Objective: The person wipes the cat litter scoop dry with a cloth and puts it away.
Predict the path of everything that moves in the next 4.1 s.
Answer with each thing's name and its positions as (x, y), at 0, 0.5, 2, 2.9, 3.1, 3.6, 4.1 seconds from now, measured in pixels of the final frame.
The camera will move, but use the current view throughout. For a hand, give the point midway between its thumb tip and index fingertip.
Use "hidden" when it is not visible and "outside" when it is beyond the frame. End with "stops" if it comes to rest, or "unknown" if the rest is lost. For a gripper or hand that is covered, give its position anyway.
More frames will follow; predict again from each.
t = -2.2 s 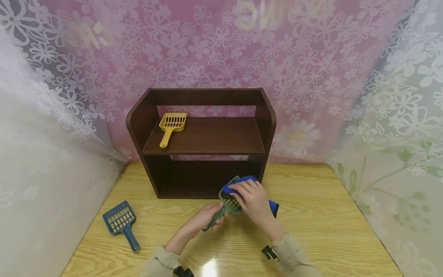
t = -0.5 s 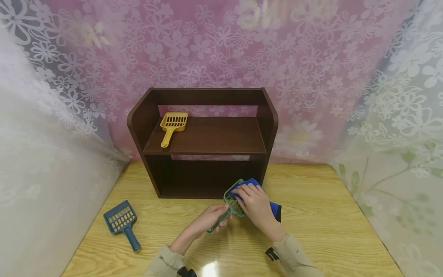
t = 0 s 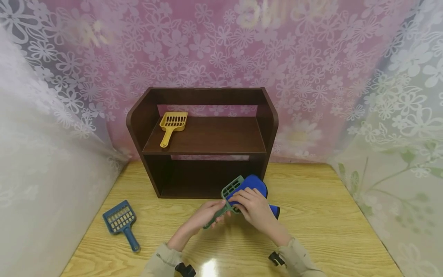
green litter scoop: (228, 200) (228, 198) (239, 204) (238, 201) (241, 203) (242, 210) (245, 211)
blue cloth: (255, 191) (255, 191) (257, 220) (257, 222) (257, 221) (262, 217) (259, 223)
left hand: (233, 207) (230, 206) (235, 212) (234, 206) (236, 209) (235, 214) (235, 216)
right hand: (236, 202) (240, 208) (265, 183) (267, 186) (268, 185) (263, 182) (256, 187)

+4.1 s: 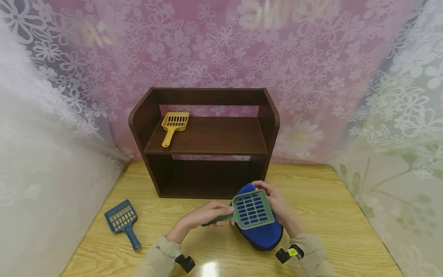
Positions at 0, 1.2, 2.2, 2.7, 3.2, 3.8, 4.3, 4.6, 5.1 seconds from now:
green litter scoop: (246, 212) (246, 212) (234, 197) (235, 192) (233, 188) (232, 185) (234, 190) (233, 192) (228, 194)
blue cloth: (260, 223) hidden (258, 214) (247, 210) (244, 213) (242, 217) (246, 212) (247, 210) (255, 210)
left hand: (236, 216) (236, 215) (229, 205) (233, 202) (232, 198) (233, 195) (233, 200) (232, 202) (226, 204)

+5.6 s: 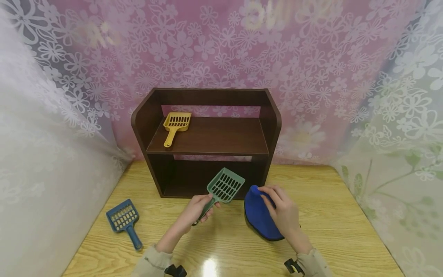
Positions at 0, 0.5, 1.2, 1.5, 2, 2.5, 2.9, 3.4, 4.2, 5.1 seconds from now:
green litter scoop: (221, 191) (211, 185) (202, 154) (203, 138) (204, 128) stops
left hand: (221, 200) (209, 193) (201, 164) (203, 148) (205, 134) (209, 130) (211, 132) (208, 137) (204, 134) (155, 177)
right hand: (263, 191) (264, 193) (262, 194) (261, 196) (260, 197) (261, 199) (260, 200) (259, 201) (263, 197) (261, 196)

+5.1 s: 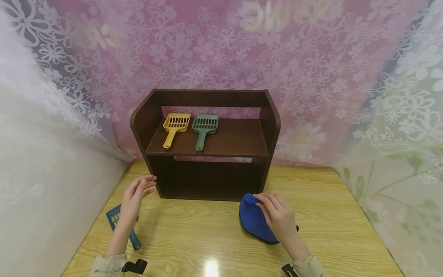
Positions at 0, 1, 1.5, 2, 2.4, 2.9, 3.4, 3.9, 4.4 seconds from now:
blue litter scoop: (119, 220) (119, 220) (123, 221) (122, 221) (144, 218) (179, 213) (200, 205) (222, 205) (222, 199)
blue cloth: (258, 219) (258, 219) (259, 218) (260, 219) (261, 217) (263, 215) (265, 213) (257, 207) (252, 191)
left hand: (154, 178) (132, 231) (137, 228) (134, 227) (154, 225) (187, 218) (206, 210) (226, 210) (231, 207)
right hand: (259, 198) (259, 198) (259, 198) (261, 197) (265, 194) (268, 191) (268, 188) (251, 183) (235, 199)

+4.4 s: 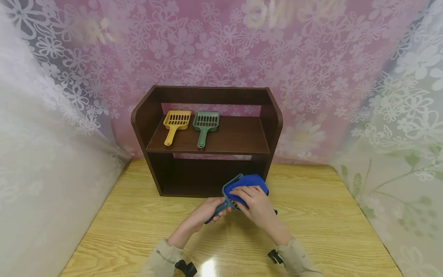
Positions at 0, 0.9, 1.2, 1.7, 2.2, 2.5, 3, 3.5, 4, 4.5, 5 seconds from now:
blue litter scoop: (229, 197) (235, 196) (234, 195) (230, 190) (231, 192) (230, 194) (232, 195) (233, 196) (236, 193) (243, 200) (240, 198)
blue cloth: (253, 189) (257, 183) (255, 181) (253, 183) (253, 186) (259, 198) (255, 199) (261, 200) (263, 212) (262, 214) (259, 214)
right hand: (237, 196) (246, 184) (244, 185) (241, 195) (249, 197) (256, 192) (247, 199) (258, 191) (272, 182) stops

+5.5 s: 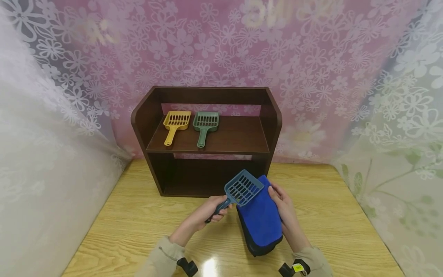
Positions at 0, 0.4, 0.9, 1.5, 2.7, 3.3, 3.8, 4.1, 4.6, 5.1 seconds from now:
blue litter scoop: (239, 193) (247, 202) (241, 209) (247, 210) (240, 204) (234, 190) (233, 185) (235, 187) (242, 192) (237, 197)
blue cloth: (261, 216) (259, 216) (275, 215) (259, 224) (266, 217) (250, 210) (236, 223) (239, 221) (251, 212) (266, 206)
left hand: (234, 202) (240, 208) (233, 211) (236, 212) (231, 207) (231, 199) (232, 195) (234, 198) (238, 202) (231, 207)
right hand: (273, 184) (270, 181) (267, 184) (252, 190) (266, 181) (268, 184) (256, 195) (260, 193) (272, 187) (283, 181)

